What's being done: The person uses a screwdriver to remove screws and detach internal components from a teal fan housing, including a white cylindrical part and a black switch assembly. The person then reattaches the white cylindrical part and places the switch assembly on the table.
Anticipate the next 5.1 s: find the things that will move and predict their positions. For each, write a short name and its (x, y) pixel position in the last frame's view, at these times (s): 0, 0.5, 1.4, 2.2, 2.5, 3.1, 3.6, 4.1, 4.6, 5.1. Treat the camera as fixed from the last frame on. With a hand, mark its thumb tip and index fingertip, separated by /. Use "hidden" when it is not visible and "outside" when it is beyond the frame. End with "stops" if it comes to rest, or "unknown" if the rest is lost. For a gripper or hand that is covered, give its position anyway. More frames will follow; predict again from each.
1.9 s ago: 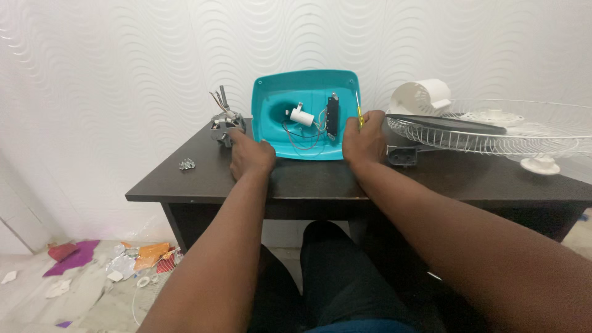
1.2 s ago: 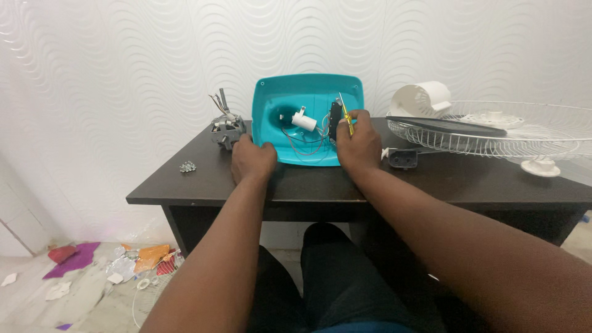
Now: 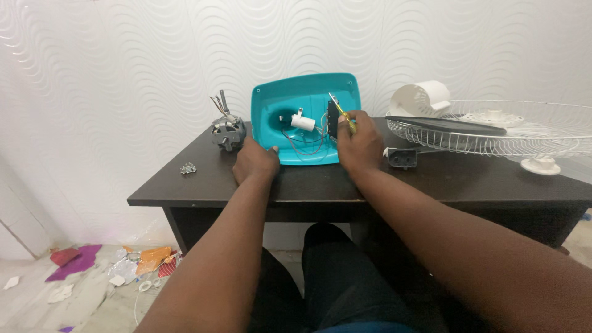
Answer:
yellow-handled screwdriver: (344, 114) (354, 109) (354, 98) (345, 97) hidden hidden hidden (351, 101) (347, 133) (344, 134)
left hand: (275, 149)/(256, 146) (275, 148)/(257, 146) (274, 150)/(260, 146) (273, 149)/(260, 147) (274, 149)/(259, 145) (275, 150)/(261, 147) (272, 149)/(259, 146) (270, 151)/(255, 146) (265, 145)/(237, 138) (272, 135)/(256, 124)
right hand: (342, 117)/(347, 116) (348, 108)/(355, 104) (344, 89)/(355, 97) (342, 96)/(349, 88) (344, 97)/(343, 85) (339, 93)/(353, 84) (342, 92)/(354, 86) (348, 115)/(362, 100) (343, 143)/(353, 134) (343, 146)/(358, 135)

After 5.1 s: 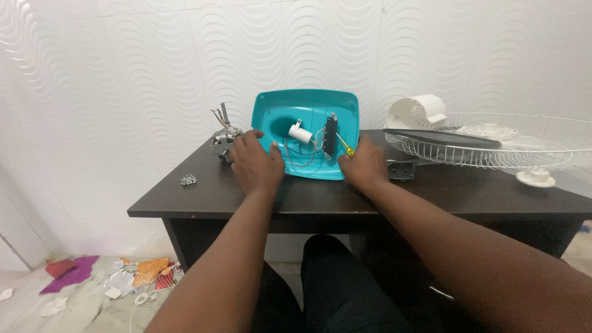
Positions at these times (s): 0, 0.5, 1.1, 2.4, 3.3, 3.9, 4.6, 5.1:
teal fan base housing: (305, 133) (299, 133) (299, 133) (297, 133) stops
black switch assembly: (330, 137) (330, 137) (330, 137) (330, 137) (316, 133) (317, 137) hidden hidden
left hand: (274, 145)/(258, 135) (293, 145)/(281, 140) (291, 145)/(280, 139) (297, 146)/(288, 138) (315, 119)/(308, 114) (316, 113)/(309, 113) (317, 115)/(310, 110) (320, 111)/(310, 114)
right hand: (344, 157)/(359, 146) (337, 156)/(350, 138) (339, 153)/(351, 138) (341, 145)/(352, 134) (333, 154)/(344, 139) stops

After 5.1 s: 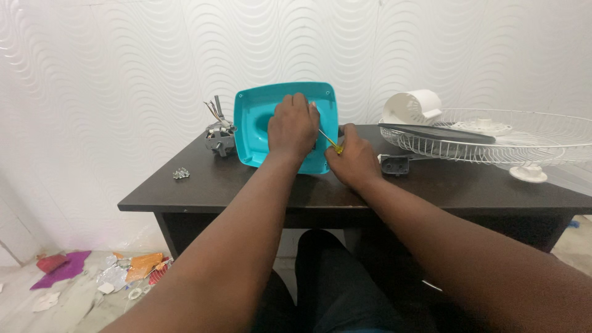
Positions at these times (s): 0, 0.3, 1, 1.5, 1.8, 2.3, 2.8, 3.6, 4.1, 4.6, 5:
left hand: (314, 106)/(304, 108) (313, 109)/(304, 106) (314, 108)/(303, 104) (316, 103)/(305, 107) (317, 104)/(307, 105) (299, 108)/(293, 113) (242, 152)/(235, 153) (183, 173)/(184, 170) (175, 184)/(171, 183) (182, 187)/(151, 188) (180, 183)/(145, 188)

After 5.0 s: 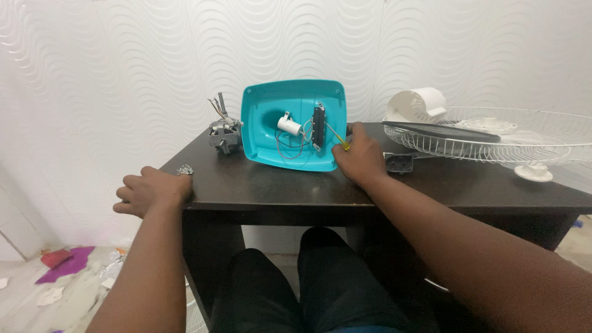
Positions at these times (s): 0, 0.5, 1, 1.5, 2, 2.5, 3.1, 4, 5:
teal fan base housing: (294, 125) (303, 125) (304, 123) (304, 124) (304, 124) (305, 124) (301, 123) (307, 121) (307, 121)
yellow-handled screwdriver: (339, 138) (353, 134) (355, 132) (355, 134) (355, 133) (356, 133) (355, 133) (348, 135) (333, 147)
black switch assembly: (318, 127) (318, 127) (318, 127) (330, 125) (329, 124) (327, 134) (323, 144) (325, 142) (319, 152)
left hand: (185, 178)/(151, 183) (181, 178)/(153, 174) (304, 137)/(290, 138) (336, 152)/(318, 153) (337, 142)/(319, 152) (321, 154)/(309, 150) (314, 163)/(302, 156) (315, 158)/(307, 152) (321, 163)/(312, 143)
right hand: (337, 146)/(348, 131) (349, 139)/(358, 126) (349, 141)/(358, 128) (349, 140)/(359, 128) (350, 140)/(359, 129) (349, 141)/(360, 130) (347, 139)/(360, 137) (341, 137)/(345, 133) (327, 156)/(331, 156)

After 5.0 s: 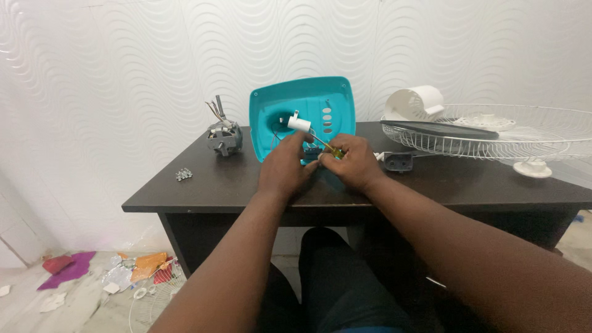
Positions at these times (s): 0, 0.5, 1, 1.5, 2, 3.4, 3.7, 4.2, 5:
left hand: (317, 164)/(308, 144) (310, 161)/(307, 146) (307, 154)/(302, 149) (301, 151)/(299, 154) (303, 152)/(302, 147) (310, 155)/(306, 150) (308, 151)/(307, 142) (311, 156)/(305, 154) (310, 154)/(305, 151)
right hand: (323, 157)/(327, 156) (314, 154)/(331, 155) (320, 155)/(330, 151) (322, 157)/(329, 148) (323, 158)/(325, 139) (324, 146)/(333, 141) (323, 150)/(328, 146) (317, 157)/(327, 142) (319, 162)/(325, 140)

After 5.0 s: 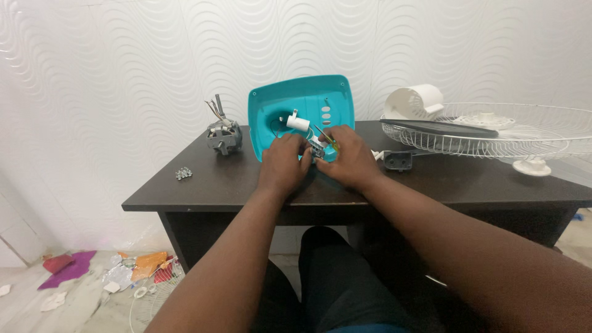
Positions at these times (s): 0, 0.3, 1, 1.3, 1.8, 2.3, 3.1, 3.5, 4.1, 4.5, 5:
black switch assembly: (315, 149) (314, 148) (313, 151) (312, 151) (311, 151) (312, 151) (307, 158) stops
right hand: (318, 160)/(324, 137) (318, 160)/(324, 136) (318, 155)/(324, 136) (317, 155)/(326, 138) (317, 156)/(329, 139) (317, 155)/(330, 141) (313, 161)/(315, 143) (314, 156)/(316, 148) (317, 155)/(320, 152) stops

